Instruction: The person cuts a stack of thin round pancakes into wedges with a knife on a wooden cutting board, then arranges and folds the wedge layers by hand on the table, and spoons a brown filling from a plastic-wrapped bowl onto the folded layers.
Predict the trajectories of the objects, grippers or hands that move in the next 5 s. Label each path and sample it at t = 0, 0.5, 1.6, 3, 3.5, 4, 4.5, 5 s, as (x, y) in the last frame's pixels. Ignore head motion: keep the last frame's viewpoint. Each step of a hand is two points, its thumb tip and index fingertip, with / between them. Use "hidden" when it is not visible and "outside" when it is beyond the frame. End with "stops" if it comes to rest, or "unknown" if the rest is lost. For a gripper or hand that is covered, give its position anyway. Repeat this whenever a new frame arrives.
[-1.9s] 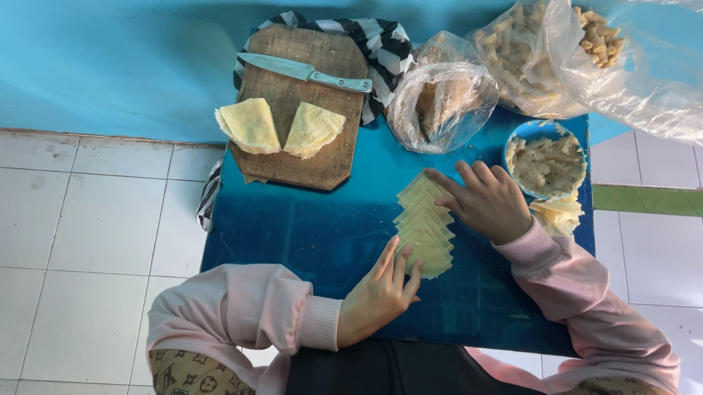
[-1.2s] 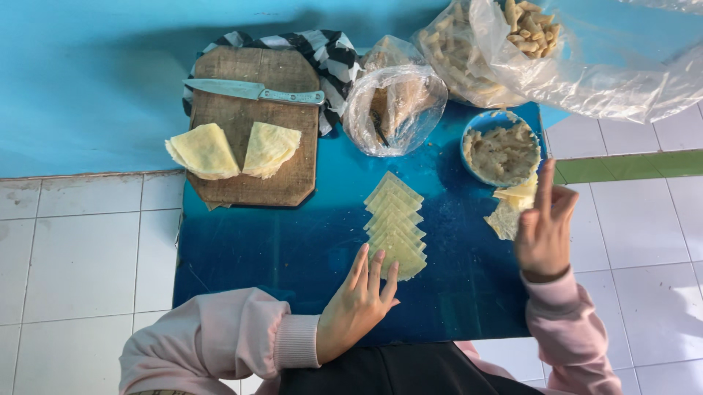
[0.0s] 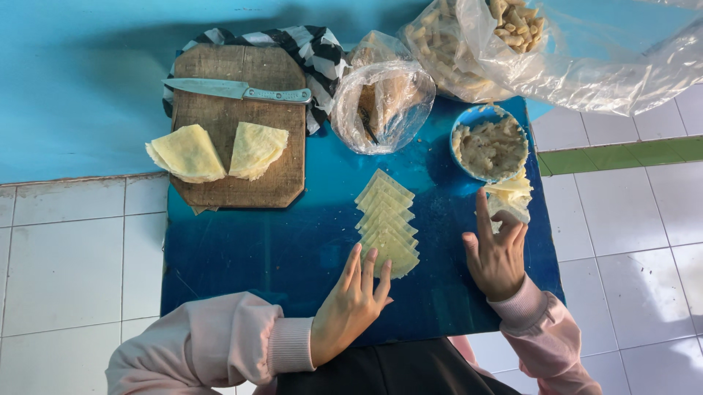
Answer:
small dark spoon: (367, 126) (367, 126) (367, 120) (370, 121) (381, 129) (411, 214) (407, 256) (402, 263)
left hand: (392, 300)/(387, 259) (392, 300)/(386, 258) (391, 298)/(385, 257) (392, 298)/(386, 258) (390, 297)/(385, 259) (367, 277)/(374, 262) (359, 271)/(366, 266) (362, 273)/(370, 259)
right hand: (466, 236)/(481, 197) (428, 208)/(430, 189) (366, 140)/(362, 122) (372, 122)/(368, 109) (385, 126)/(382, 115) (438, 221)/(430, 209) (429, 263)/(426, 254) (427, 275)/(421, 264)

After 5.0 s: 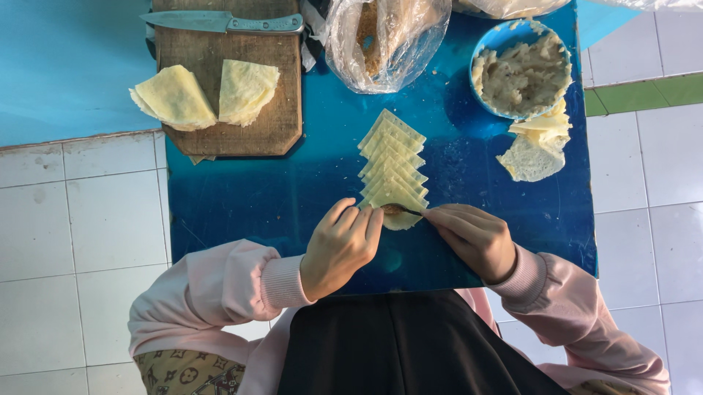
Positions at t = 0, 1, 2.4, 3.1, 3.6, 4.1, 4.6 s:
small dark spoon: (410, 211) (423, 158) (418, 117) (408, 211) (412, 184) (374, 72) (374, 73)
left hand: (367, 221)/(374, 207) (365, 215)/(373, 206) (364, 214)/(371, 209) (370, 214)/(370, 212) (365, 216)/(373, 206) (368, 217)/(382, 204) (375, 221)/(389, 206)
right hand: (437, 224)/(429, 212) (454, 186)/(453, 169) (450, 124)/(446, 113) (432, 236)/(429, 219) (444, 213)/(437, 195) (393, 100)/(386, 77) (439, 220)/(431, 205)

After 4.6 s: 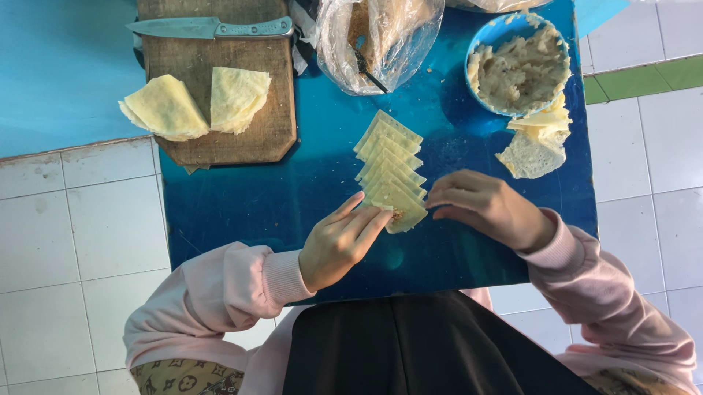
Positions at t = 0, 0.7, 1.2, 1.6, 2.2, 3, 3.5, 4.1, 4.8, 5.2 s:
left hand: (374, 222)/(388, 207) (373, 230)/(388, 215) (374, 230)/(385, 217) (374, 231)/(385, 218) (373, 229)/(386, 217) (388, 227)/(384, 214) (386, 216)/(382, 209) (383, 219)/(379, 212) stops
right hand: (438, 219)/(430, 204) (430, 218)/(413, 201) (412, 226)/(401, 211) (417, 227)/(399, 210) (415, 225)/(397, 208) (409, 224)/(404, 212) (410, 218)/(405, 209) (413, 219)/(402, 206) (405, 224)/(401, 209) (409, 217)/(401, 209)

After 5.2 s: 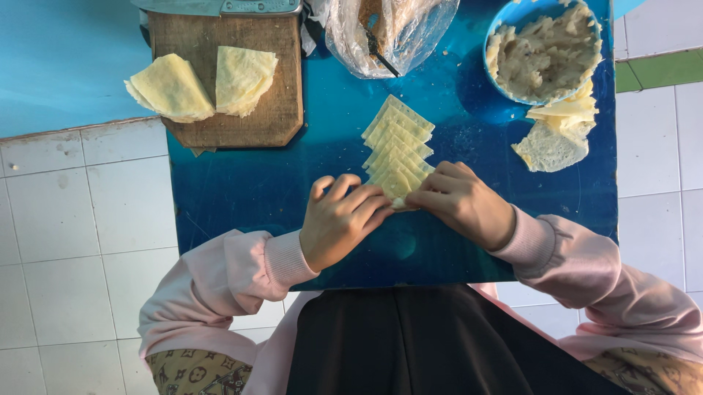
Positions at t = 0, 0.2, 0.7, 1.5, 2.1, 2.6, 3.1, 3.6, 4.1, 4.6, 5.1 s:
thin pancake wedge: (398, 197) (397, 198) (399, 197) (399, 191) (391, 189) (389, 185) (392, 183) (393, 181) (397, 182) (395, 178) (397, 176)
left hand: (390, 209)/(383, 202) (388, 207)/(380, 200) (388, 206)/(368, 200) (386, 202)/(376, 197) (384, 196)/(374, 192) (383, 196)/(382, 187) (383, 191)/(380, 184) (384, 189)/(379, 184) (390, 187)/(384, 178) (390, 186)/(382, 181) (393, 184)/(387, 175)
right hand: (418, 209)/(410, 200) (412, 202)/(409, 195) (416, 199)/(410, 193) (414, 196)/(426, 188) (406, 201)/(398, 185) (402, 194)/(395, 185) (404, 188)/(401, 181) (408, 184)/(404, 178) stops

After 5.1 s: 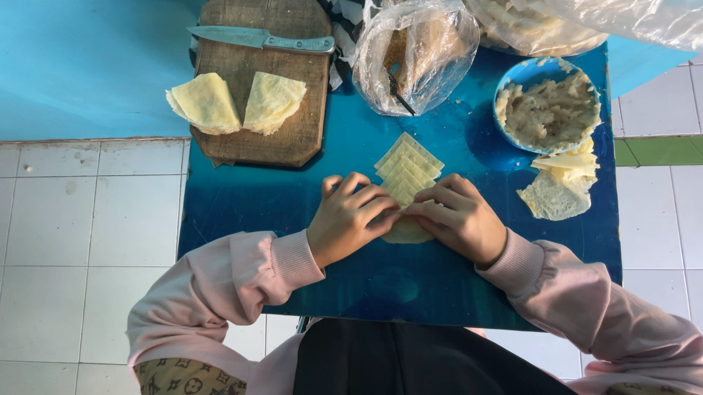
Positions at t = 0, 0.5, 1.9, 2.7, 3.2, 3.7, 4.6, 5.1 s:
small dark spoon: (399, 97) (399, 97) (399, 97) (399, 97) (399, 97) (396, 82) (400, 36) (401, 52)
thin pancake wedge: (403, 210) (402, 203) (394, 189) outside hidden hidden hidden hidden
left hand: (398, 217)/(393, 208) (396, 213)/(393, 203) (390, 230)/(385, 208) (365, 224)/(374, 215) (377, 214)/(381, 212) (385, 225)/(391, 216) (381, 228)/(384, 221) (380, 227)/(385, 219)
right hand: (417, 222)/(408, 208) (416, 215)/(410, 201) (408, 198)/(409, 180) outside (436, 104)/(446, 84) (407, 105)/(406, 71) (426, 47)/(413, 18) (403, 60)/(397, 52)

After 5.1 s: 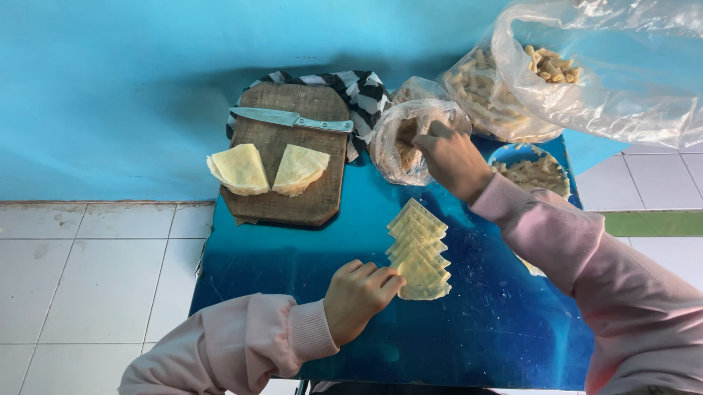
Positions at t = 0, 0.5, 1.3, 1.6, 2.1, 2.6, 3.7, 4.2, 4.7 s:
small dark spoon: (411, 137) (415, 144) (433, 269) (427, 279) (426, 281) (426, 282) (451, 201) (404, 154) (423, 150)
right hand: (411, 143)/(406, 137) (419, 139)/(414, 133) (455, 275)/(446, 267) (446, 287)/(440, 276) (454, 295)/(441, 281) (458, 301)/(441, 284) (474, 216)/(467, 203) (404, 157)/(400, 148) (426, 141)/(425, 136)

